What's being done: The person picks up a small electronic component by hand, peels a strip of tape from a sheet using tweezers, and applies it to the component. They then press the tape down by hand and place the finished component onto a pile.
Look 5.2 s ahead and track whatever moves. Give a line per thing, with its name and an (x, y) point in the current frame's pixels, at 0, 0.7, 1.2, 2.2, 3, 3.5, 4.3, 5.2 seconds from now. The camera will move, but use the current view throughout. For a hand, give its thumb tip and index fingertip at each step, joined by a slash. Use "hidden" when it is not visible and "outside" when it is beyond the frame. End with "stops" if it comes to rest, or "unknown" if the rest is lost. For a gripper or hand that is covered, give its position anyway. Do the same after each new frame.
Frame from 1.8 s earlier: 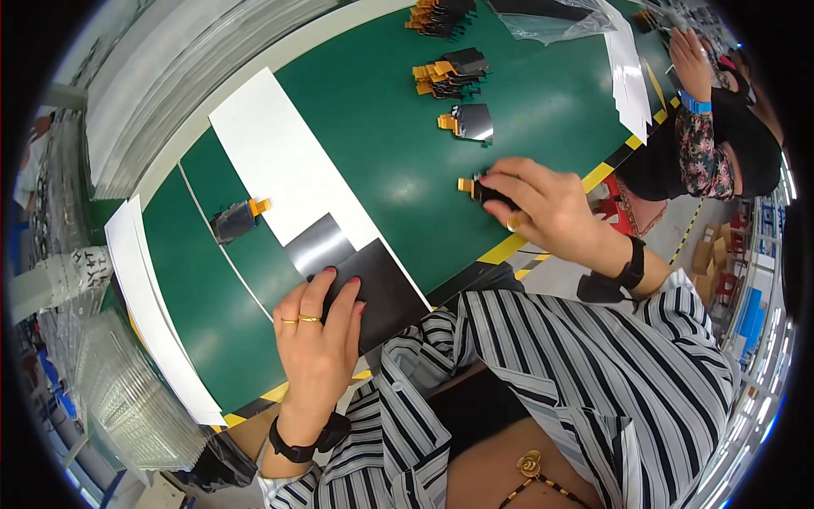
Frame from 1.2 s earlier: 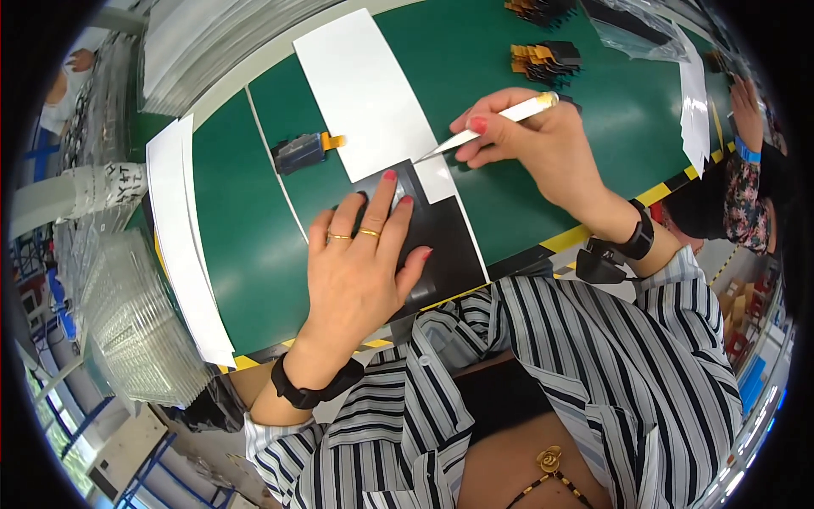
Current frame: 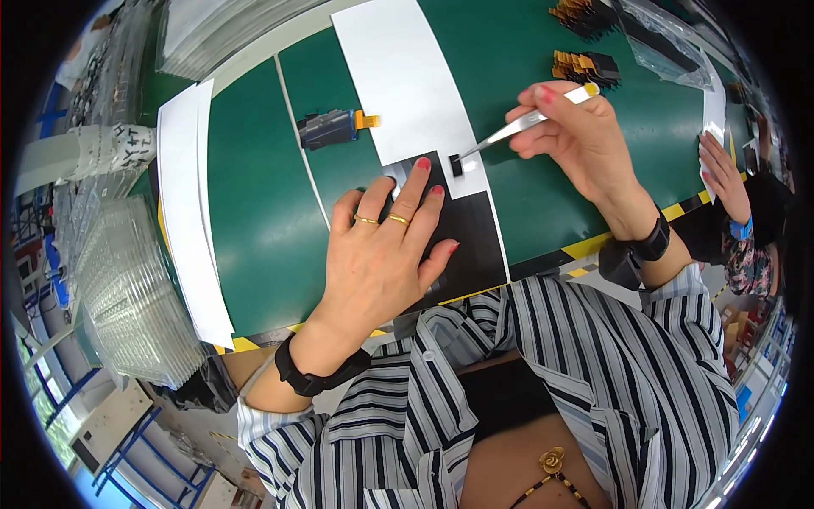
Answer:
metal tweezers with yellow end: (528, 121) (529, 124) (564, 66) (536, 53) (534, 56) (539, 77) (547, 119) hidden
small black display module with orange flex cable: (331, 127) (318, 130) (380, 64) (424, 102) (418, 103) (424, 108) (447, 104) (574, 123)
black tape strip: (455, 164) (454, 181) (455, 125) (447, 106) (443, 105) (451, 103) (467, 100) hidden
left hand: (434, 236)/(432, 195) (314, 144)/(310, 123) (367, 72)/(367, 53) (410, 109)/(411, 85) (403, 107)/(400, 89) (409, 110)/(406, 93) (446, 121)/(430, 114) (463, 156)/(469, 124)
right hand: (545, 93)/(520, 99) (540, 97)/(519, 101) (600, 45)/(588, 34) (570, 32)/(561, 30) (564, 34)/(552, 31) unknown

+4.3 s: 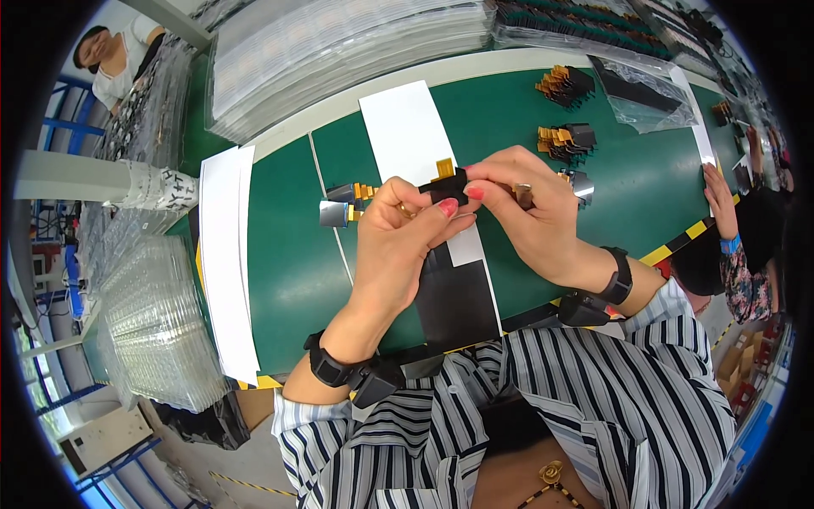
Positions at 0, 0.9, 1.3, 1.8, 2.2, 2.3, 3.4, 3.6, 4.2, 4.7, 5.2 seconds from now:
metal tweezers with yellow end: (523, 195) hidden hidden hidden (676, 188) (655, 197) (507, 211) (501, 212) (520, 148) (498, 138) (514, 124)
small black display module with orange flex cable: (445, 188) (551, 192) (579, 192) (591, 184) (587, 133) (587, 133) hidden hidden hidden hidden hidden
small black display module with orange flex cable: (334, 214) (334, 214) (334, 214) (334, 214) (334, 214) (334, 214) (344, 210) (311, 239) (402, 167) (405, 191) (407, 214)
black tape strip: hidden hidden hidden hidden hidden hidden (440, 260) (433, 261) (452, 204) (435, 177) (442, 181)
black tape strip: hidden hidden hidden hidden hidden hidden hidden hidden (445, 205) (438, 194) (435, 189)
left hand: (445, 202)/(432, 198) (460, 229)/(464, 202) (454, 225)/(455, 195) (452, 224)/(452, 194) (441, 231)/(444, 205) (433, 241)/(436, 216) (342, 232)/(341, 198) (322, 230)/(317, 206) (385, 166)/(391, 155) (431, 246)/(427, 235) (423, 221)/(417, 204)
right hand: (480, 187)/(471, 173) (554, 189)/(556, 177) (576, 201)/(584, 182) (584, 190)/(592, 172) (621, 158)/(623, 144) (624, 175)/(617, 161) (518, 181)/(498, 194) (511, 185)/(495, 192) (546, 113)/(532, 109) (497, 123)/(497, 121) (529, 111)/(523, 104)

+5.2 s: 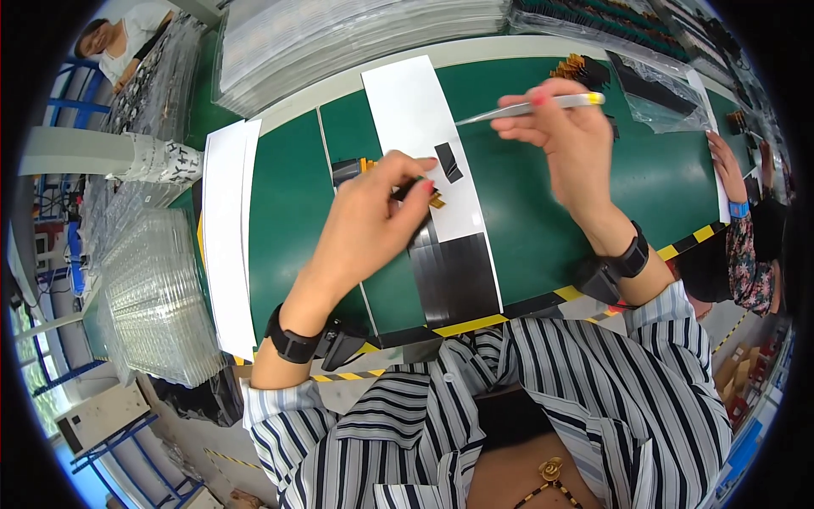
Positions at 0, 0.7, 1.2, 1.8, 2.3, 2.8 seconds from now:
metal tweezers with yellow end: (528, 108) (523, 112) (532, 141) (524, 129) (520, 125) (520, 121)
small black display module with orange flex cable: (415, 192) (415, 166) (415, 147) (417, 156) (423, 162) (425, 162)
black tape strip: (452, 160) (463, 153) (452, 177) (446, 155) (444, 167) (445, 163)
left hand: (431, 200)/(426, 183) (432, 192)/(431, 169) (406, 143)/(407, 138) (412, 154)/(399, 149) (421, 157)/(407, 156) (424, 158)/(411, 157)
right hand: (544, 95)/(538, 89) (541, 94)/(529, 92) (556, 124)/(549, 119) (554, 113)/(542, 106) (538, 111)/(530, 112) (538, 106)/(532, 109)

